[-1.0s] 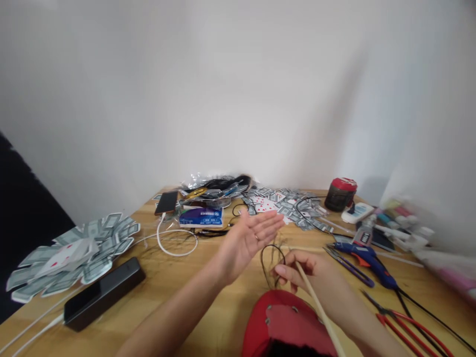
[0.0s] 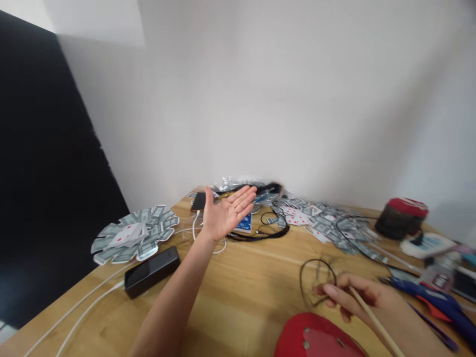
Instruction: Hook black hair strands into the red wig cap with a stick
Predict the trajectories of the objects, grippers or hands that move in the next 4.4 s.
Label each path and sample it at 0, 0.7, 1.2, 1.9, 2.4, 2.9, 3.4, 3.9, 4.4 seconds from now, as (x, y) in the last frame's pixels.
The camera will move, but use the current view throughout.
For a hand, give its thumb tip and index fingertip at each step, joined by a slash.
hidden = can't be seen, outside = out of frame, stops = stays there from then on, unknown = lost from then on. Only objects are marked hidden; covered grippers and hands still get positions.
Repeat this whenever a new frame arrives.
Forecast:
thin wooden stick: (375, 332) outside outside outside (366, 353) (375, 344) (334, 339) (346, 347) outside
thin lock of black hair: (317, 280) (323, 285) (319, 271) (320, 284) (311, 280) (303, 276) (296, 273) (305, 288) (333, 287)
left hand: (214, 186)/(251, 188) (331, 276)/(327, 263) (321, 274)/(306, 271) (273, 211)/(328, 220) (343, 215)/(451, 246) (381, 253)/(400, 249) (284, 185)/(329, 188) (315, 190)/(370, 204) (334, 291)/(330, 289)

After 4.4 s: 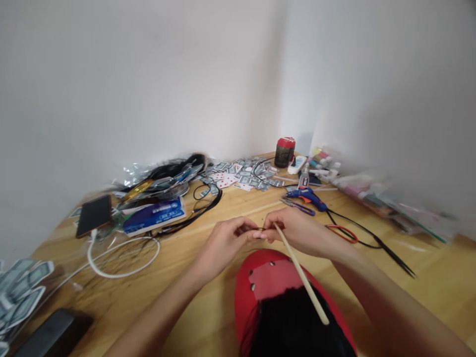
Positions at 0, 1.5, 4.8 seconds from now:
thin wooden stick: (300, 271) (321, 269) (350, 238)
thin lock of black hair: (260, 229) (279, 245) hidden
left hand: (261, 233)/(258, 232) (264, 254)/(282, 258) unknown
right hand: (260, 233)/(269, 242) (282, 242)/(280, 245) (306, 263)/(315, 273)

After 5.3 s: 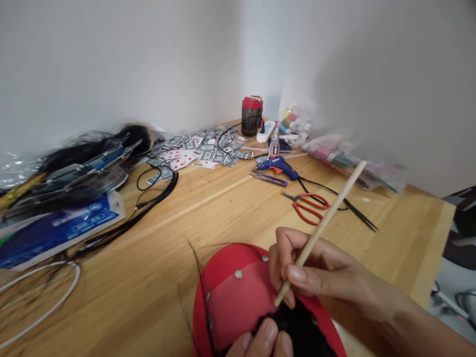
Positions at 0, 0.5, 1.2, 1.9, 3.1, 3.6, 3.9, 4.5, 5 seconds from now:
thin wooden stick: (320, 231) (339, 231) (346, 231) (335, 231) (318, 235) (352, 236) (356, 236) (339, 236) (345, 236)
right hand: (286, 272)/(293, 277) (287, 273)/(290, 283) (294, 272)/(293, 289) (293, 267)/(290, 283) (287, 262)/(289, 274) (297, 283)/(296, 296) (297, 282)/(298, 299) (293, 278)/(298, 289) (293, 280)/(297, 289)

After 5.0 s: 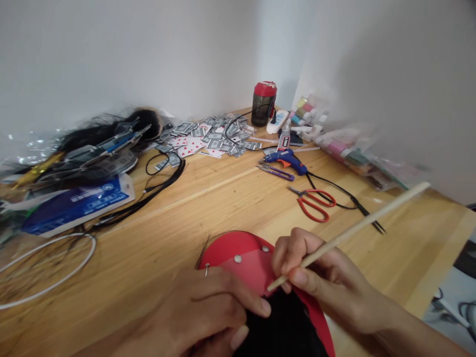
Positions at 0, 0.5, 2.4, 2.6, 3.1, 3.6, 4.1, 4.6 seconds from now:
thin wooden stick: (348, 234) (343, 236) (340, 238) (331, 237) (329, 238) (327, 239) stops
left hand: (242, 332)/(267, 331) (240, 326)/(258, 340) unknown
right hand: (289, 270)/(292, 279) (289, 270)/(294, 278) (292, 275)/(290, 280) (290, 270)/(288, 275) (291, 275)/(289, 276) (288, 273)/(288, 275) (287, 275)/(289, 275) (284, 275)/(294, 269)

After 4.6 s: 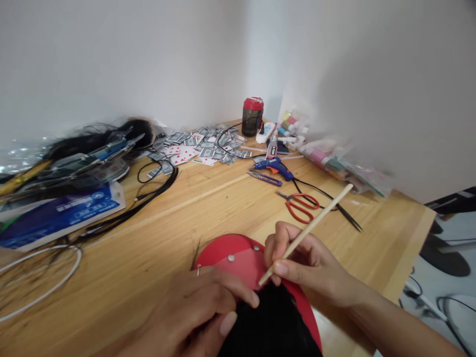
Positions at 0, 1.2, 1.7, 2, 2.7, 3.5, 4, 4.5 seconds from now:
thin wooden stick: (306, 233) (306, 234) (301, 233) (304, 234) (326, 242) (329, 247) (320, 240) (317, 236)
thin lock of black hair: hidden hidden (235, 299) (224, 285) (224, 275) (224, 270) (227, 276) (230, 283)
left hand: (233, 310)/(245, 324) (233, 310)/(247, 324) (226, 295)/(249, 305) (217, 271)/(232, 294) (218, 265)/(233, 283) (214, 261)/(227, 281) (221, 268)/(240, 290) (223, 277)/(246, 293)
right hand: (272, 267)/(281, 262) (273, 268)/(282, 261) (276, 263)/(281, 258) (274, 266)/(279, 261) (274, 268)/(286, 268) (273, 274)/(285, 274) (274, 263)/(287, 268) (275, 257)/(289, 269)

